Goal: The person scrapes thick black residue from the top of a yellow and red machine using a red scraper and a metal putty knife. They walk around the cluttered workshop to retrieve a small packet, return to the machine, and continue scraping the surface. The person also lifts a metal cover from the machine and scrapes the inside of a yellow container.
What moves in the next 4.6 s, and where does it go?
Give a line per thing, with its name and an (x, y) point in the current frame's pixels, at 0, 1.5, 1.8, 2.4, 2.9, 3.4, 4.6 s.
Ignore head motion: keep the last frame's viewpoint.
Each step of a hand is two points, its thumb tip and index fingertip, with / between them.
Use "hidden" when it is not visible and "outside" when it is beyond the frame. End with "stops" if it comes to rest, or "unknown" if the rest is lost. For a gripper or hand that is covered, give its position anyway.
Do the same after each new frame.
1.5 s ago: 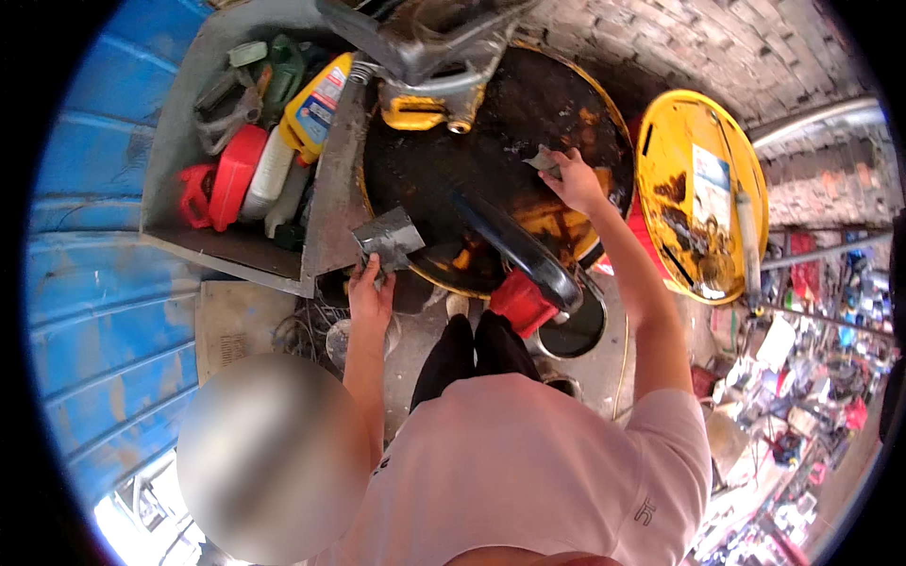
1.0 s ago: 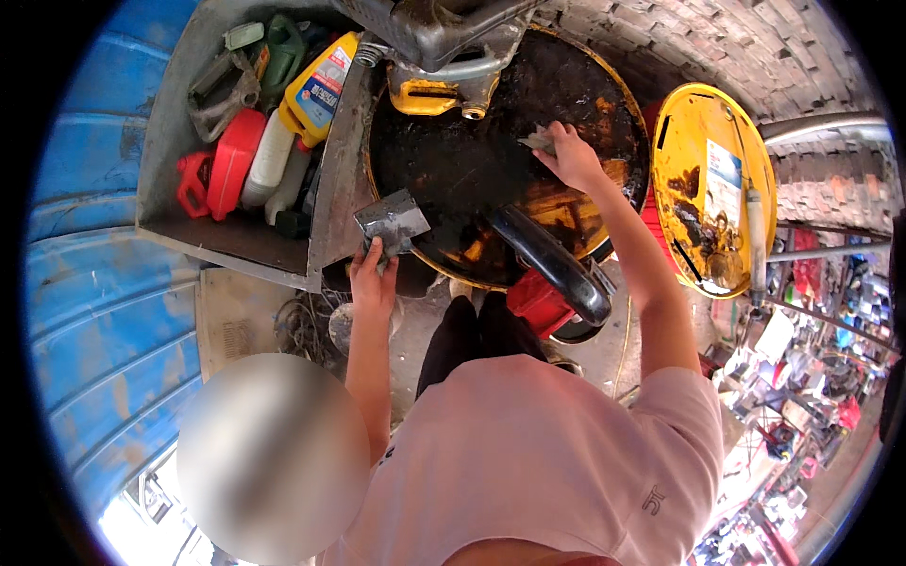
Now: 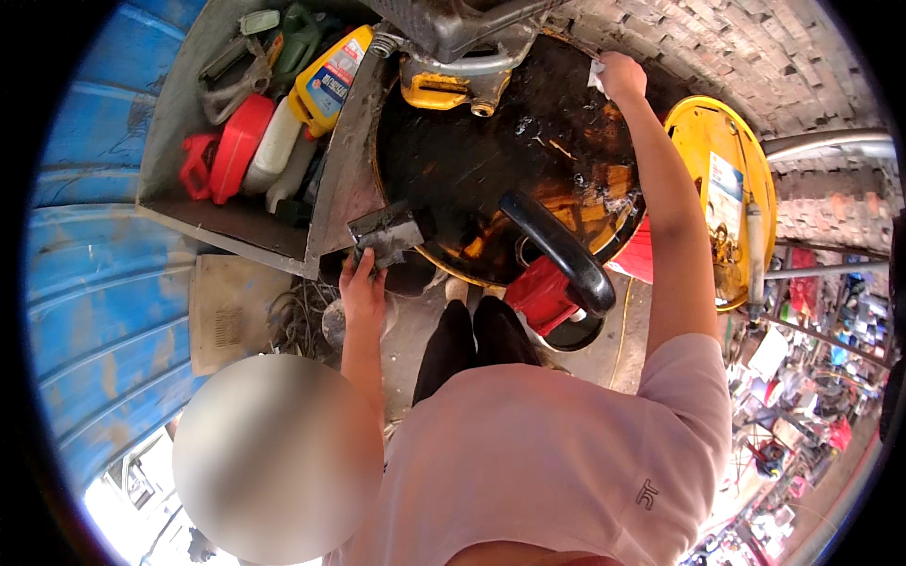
wide metal putty knife: (385, 233) (392, 228) (403, 214) (396, 225) (394, 227) (389, 228) (399, 221)
small gray scraper blade: (597, 74) (552, 73) (535, 115) (533, 93) (513, 129) hidden (530, 148)
left hand: (369, 253)/(363, 246) (377, 246)/(370, 239) (384, 232)/(379, 228) (379, 244)/(377, 240) (377, 247)/(374, 242) (375, 249)/(371, 244) (383, 243)/(371, 236)
right hand: (608, 66)/(608, 62) (561, 78)/(561, 78) (546, 115)/(544, 116) (549, 98)/(546, 99) (532, 130)/(531, 131) (518, 139)/(517, 140) (537, 151)/(542, 148)

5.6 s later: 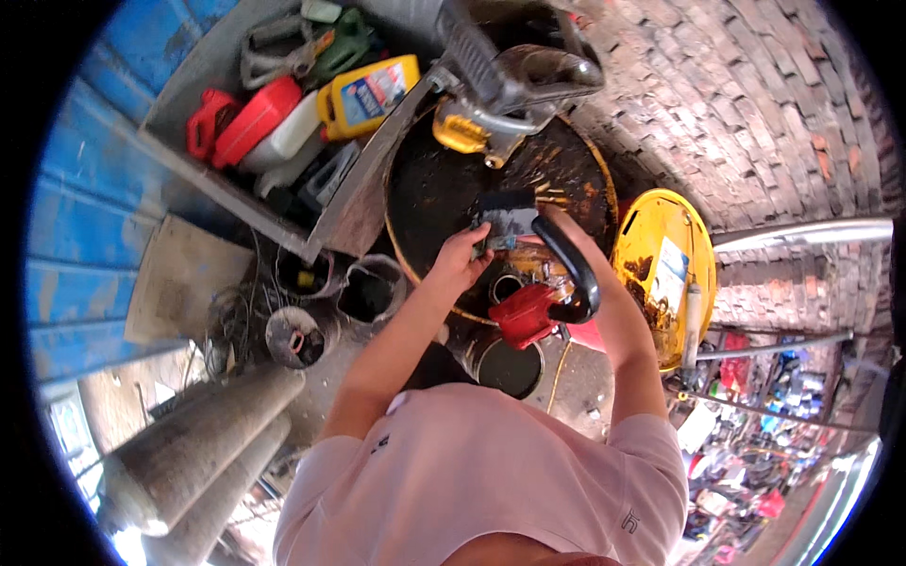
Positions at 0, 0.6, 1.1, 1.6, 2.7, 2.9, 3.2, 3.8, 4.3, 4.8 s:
wide metal putty knife: (505, 216) (456, 221) (449, 215) (440, 219) (448, 232) (444, 235) (451, 242) (439, 233) (434, 227) (441, 233)
black cut-open oil jug: (518, 57) (519, 49) (627, 82) (681, 201) stops
gray cut-open oil jug: (498, 113) (498, 113) (498, 113) (498, 113) (498, 113) (498, 113) (498, 113) (525, 82) (629, 105) (699, 192)
left hand: (486, 224)/(486, 225) (433, 229)/(434, 231) (428, 229)/(428, 226) (420, 235)/(422, 226) (429, 235)/(427, 235) (429, 240)/(423, 238) (424, 262)/(420, 253) (416, 249)/(420, 240) (408, 246)/(411, 239) (422, 239)/(420, 237)
right hand: (523, 222)/(514, 214) (515, 73)/(503, 85) (622, 106)/(614, 104) (667, 218)/(665, 219) (666, 221)/(666, 220) (666, 219)/(667, 217) (666, 211)/(665, 213) (527, 80)/(520, 91) (624, 126)/(612, 130) (699, 211)/(689, 215)

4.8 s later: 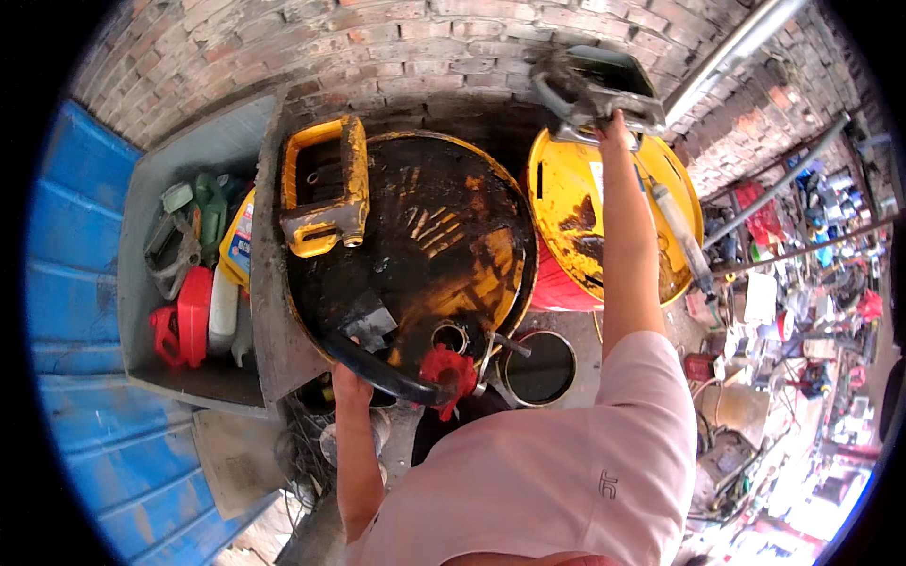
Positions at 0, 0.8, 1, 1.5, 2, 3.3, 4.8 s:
gray cut-open oil jug: (597, 92) (586, 107) (624, 161) stops
yellow cut-open oil jug: (326, 184) (326, 184) (326, 184) (323, 185) (338, 182) (462, 178) (486, 165)
right hand: (617, 109)/(611, 118) (550, 93)/(562, 93) (406, 152)/(413, 148) (349, 226)/(363, 232) (379, 206)/(390, 214) (488, 228)/(487, 234) (567, 147)/(580, 147)

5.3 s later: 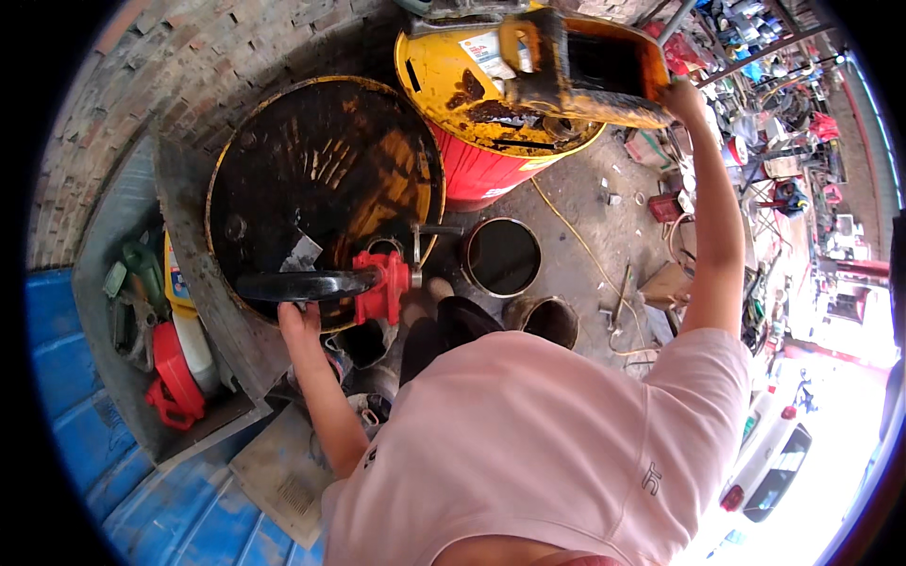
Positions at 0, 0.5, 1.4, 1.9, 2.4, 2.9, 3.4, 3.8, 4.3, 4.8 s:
wide metal putty knife: (297, 253) (300, 252) (295, 259) (294, 258) (296, 260) (299, 274) (298, 279) (300, 278) (307, 274) (311, 268)
yellow cut-open oil jug: (587, 68) (650, 106) (651, 107) (648, 100) (637, 82) (636, 67) (638, 57) (634, 48) (639, 40) (637, 37)
right hand: (658, 86)/(670, 94) (702, 145)/(710, 149) (708, 137)/(712, 140) (712, 120)/(713, 123) (709, 89)/(709, 96) (711, 71)/(710, 79) (711, 52)/(713, 61) (707, 44)/(709, 53) (715, 33)/(719, 42) (717, 29)/(720, 38)

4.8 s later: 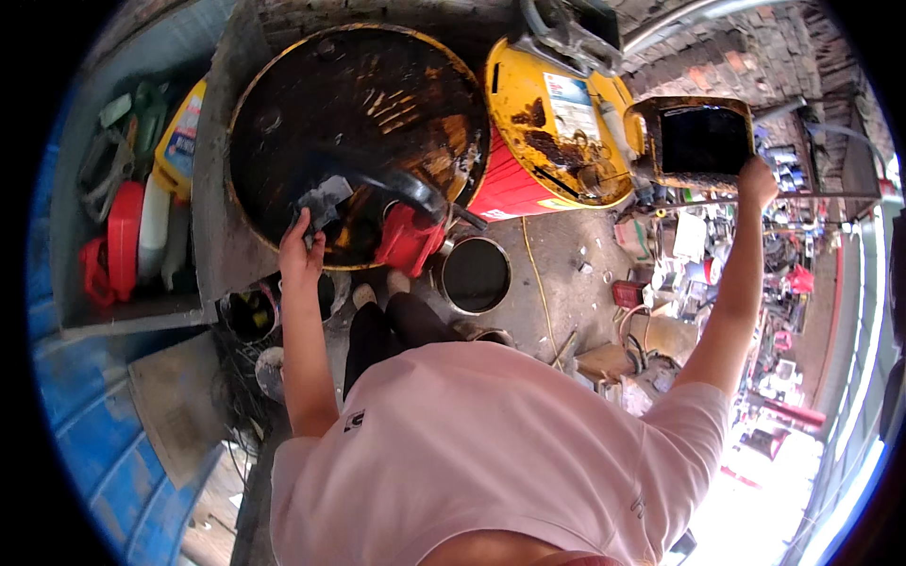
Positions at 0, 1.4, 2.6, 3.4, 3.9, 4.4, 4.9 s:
wide metal putty knife: (321, 195) (303, 175) (293, 199) (311, 203) (341, 181) (364, 155) (384, 140)
yellow cut-open oil jug: (694, 140) hidden (599, 5) stops
left hand: (304, 211)/(303, 209) (282, 200)/(285, 200) (279, 227)/(276, 226) (294, 221)/(291, 223) (323, 187)/(322, 189) (355, 162)/(356, 161) (364, 165)/(366, 159)
right hand: (755, 161)/(753, 168) (702, 229)/(701, 237) (651, 34)/(643, 54) (633, 28)/(629, 36) (443, 91)/(437, 84) (379, 131)/(374, 138) (384, 131)/(373, 130)

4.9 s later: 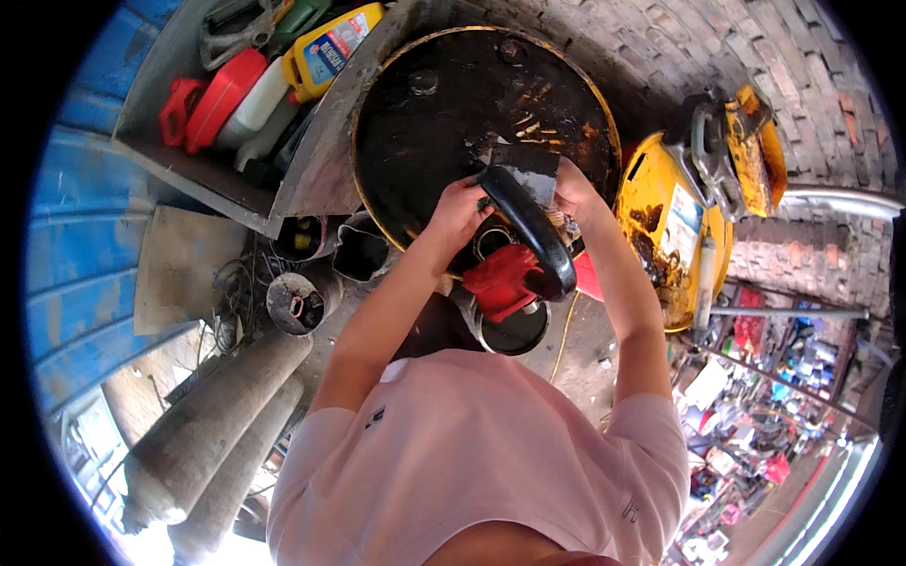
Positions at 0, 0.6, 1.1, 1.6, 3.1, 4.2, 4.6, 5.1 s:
wide metal putty knife: (524, 173) (423, 185) (398, 203) (412, 205) (401, 204) (411, 201) (405, 203) (397, 214)
small gray scraper blade: hidden (570, 138) (550, 85) (509, 64) (497, 105) (460, 81) (461, 75) (488, 70)
left hand: (495, 184)/(498, 178) (401, 195)/(395, 189) (374, 209)/(375, 207) (389, 212)/(389, 209) (377, 212)/(378, 212) (386, 211)/(386, 210) (381, 214)/(381, 212) (376, 223)/(377, 222)
right hand: (529, 164)/(518, 156) (576, 132)/(576, 133) (551, 80)/(563, 83) (510, 65)/(515, 64) (509, 112)/(503, 103) (475, 91)/(470, 86) (474, 72)/(472, 69) (494, 71)/(497, 70)

